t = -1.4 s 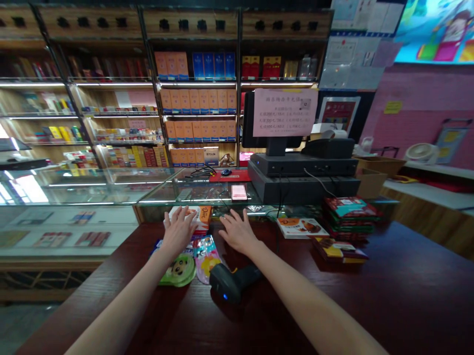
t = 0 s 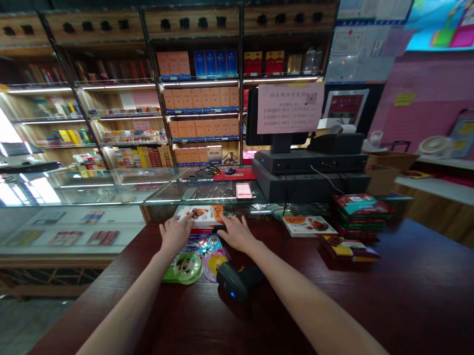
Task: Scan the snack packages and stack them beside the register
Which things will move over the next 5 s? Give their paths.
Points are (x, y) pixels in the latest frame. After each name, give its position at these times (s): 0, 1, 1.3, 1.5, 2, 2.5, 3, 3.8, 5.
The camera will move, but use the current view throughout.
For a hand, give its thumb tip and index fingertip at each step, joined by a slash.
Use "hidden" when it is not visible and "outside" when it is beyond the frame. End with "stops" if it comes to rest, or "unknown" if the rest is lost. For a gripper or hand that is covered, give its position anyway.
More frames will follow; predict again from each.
white and orange Dove chocolate box: (199, 214) (242, 219) (248, 216) (250, 215) (251, 215) (252, 220) (246, 226) (240, 226) (242, 225)
left hand: (191, 221)/(191, 214) (224, 230)/(226, 221) (223, 232)/(230, 222) (223, 232)/(232, 224) (224, 232)/(230, 222) (230, 236)/(237, 225) (229, 236)/(235, 231) (237, 236)/(240, 222) (228, 236)/(230, 229)
right hand: (219, 231)/(220, 215) (258, 239)/(258, 221) (267, 239)/(264, 221) (270, 239)/(267, 219) (274, 235)/(271, 218) (273, 236)/(270, 224) (269, 238)/(263, 229) (257, 239)/(250, 227) (259, 235)/(252, 229)

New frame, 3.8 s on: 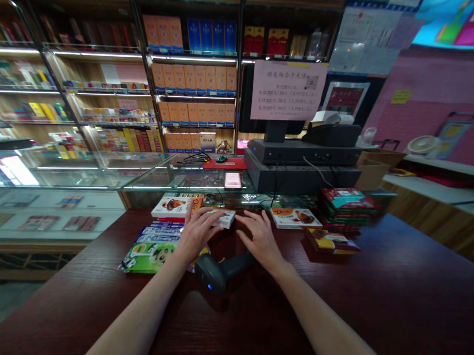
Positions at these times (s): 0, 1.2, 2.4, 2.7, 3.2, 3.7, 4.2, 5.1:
black handheld barcode scanner: (221, 270) (221, 270) (223, 272) (222, 271) (244, 250) (249, 251) (246, 255) (215, 279)
left hand: (220, 227)/(224, 212) (211, 226)/(214, 219) stops
right hand: (241, 230)/(235, 218) (243, 226)/(237, 220) (235, 289)/(225, 248) (233, 281)/(223, 254) (254, 261)/(244, 237) (259, 260)/(250, 240) (255, 266)/(245, 244) (226, 291)/(215, 263)

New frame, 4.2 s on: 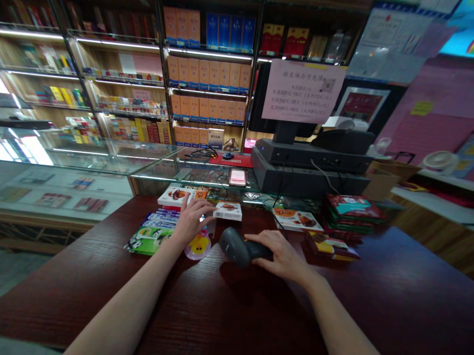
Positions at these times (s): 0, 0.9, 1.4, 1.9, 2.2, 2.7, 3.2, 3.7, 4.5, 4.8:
white and orange Dove chocolate box: (227, 209) (228, 210) (228, 209) (228, 210) (237, 214) (243, 219) (235, 212) (236, 205) (233, 202) (233, 199)
black handheld barcode scanner: (245, 249) (214, 268) stops
left hand: (214, 217)/(216, 210) (214, 217)/(217, 211) (213, 217)/(216, 211) (211, 215)/(214, 210) (214, 216)/(219, 211) (216, 219)/(224, 214) (205, 209)/(209, 204) (210, 212)/(207, 194) (211, 220)/(206, 192) (210, 216)/(206, 196)
right hand: (253, 260)/(245, 239) (223, 280)/(215, 254) (230, 267)/(225, 241) (255, 229)/(251, 218) (264, 223)/(264, 212) (273, 217)/(268, 212) (268, 219)/(266, 210) (261, 222)/(264, 208) (260, 225)/(263, 208) (259, 227)/(262, 208)

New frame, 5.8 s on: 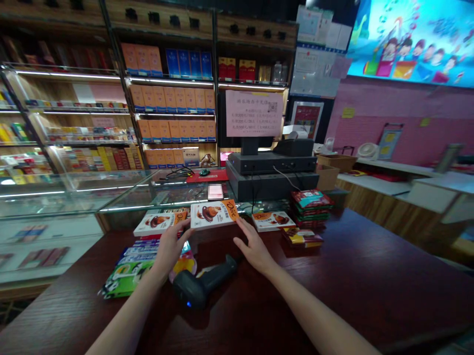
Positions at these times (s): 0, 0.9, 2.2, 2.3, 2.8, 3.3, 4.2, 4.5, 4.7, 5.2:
white and orange Dove chocolate box: (214, 214) (246, 213) (270, 217) stops
left hand: (192, 229)/(191, 221) (226, 234)/(227, 216) (253, 234)/(252, 219) (254, 235)/(253, 220) (256, 235)/(255, 221) (257, 235)/(255, 220) (259, 236)/(256, 220) (259, 236)/(256, 219) (258, 236)/(256, 219) (250, 232)/(248, 216)
right hand: (236, 238)/(235, 219) (266, 238)/(267, 220) (284, 226)/(288, 218) (284, 224)/(287, 218) (285, 220)/(287, 224) (286, 222)/(289, 223) (284, 225)/(287, 224) (284, 225)/(288, 224) (283, 225)/(287, 223) (276, 226)/(277, 220)

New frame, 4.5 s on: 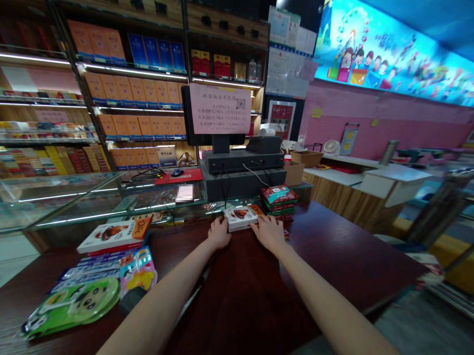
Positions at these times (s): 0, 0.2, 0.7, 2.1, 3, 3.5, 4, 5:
white and orange Dove chocolate box: (115, 234) (115, 234) (115, 234) (115, 234) (112, 233) (113, 234) (119, 234) (173, 221)
left hand: (229, 237)/(228, 219) (229, 237)/(228, 219) (220, 233)/(219, 217) (129, 239)/(135, 229) (97, 244)/(85, 236) (95, 247)/(90, 242) unknown
right hand: (252, 223)/(257, 221) (252, 223)/(256, 221) (244, 225)/(247, 219) (171, 239)/(176, 231) (139, 244)/(145, 237) (133, 247)/(138, 237) (143, 244)/(147, 233) (197, 232)/(199, 220)

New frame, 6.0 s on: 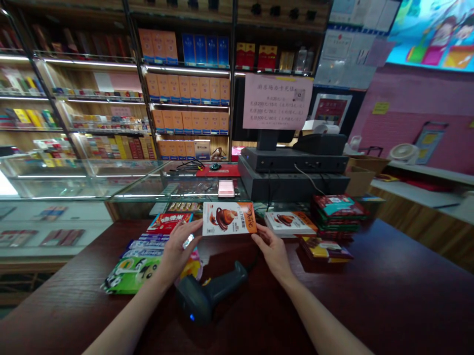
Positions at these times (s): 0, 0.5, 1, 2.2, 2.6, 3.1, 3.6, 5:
white and orange Dove chocolate box: (229, 218) (230, 218) (223, 224) (216, 231) (216, 229) (217, 229) (219, 227) (216, 225)
left hand: (199, 237)/(203, 224) (199, 239)/(206, 223) (197, 240)/(203, 232) (211, 241)/(217, 234) (211, 238)/(218, 228) (201, 232)/(206, 220) (203, 236)/(207, 227) (202, 237)/(207, 228)
right hand: (254, 234)/(253, 224) (254, 234)/(253, 224) (249, 238)/(248, 226) (231, 255)/(217, 251) (237, 253)/(218, 245) (243, 252)/(223, 245) (247, 251)/(229, 241) (218, 312)/(205, 273)

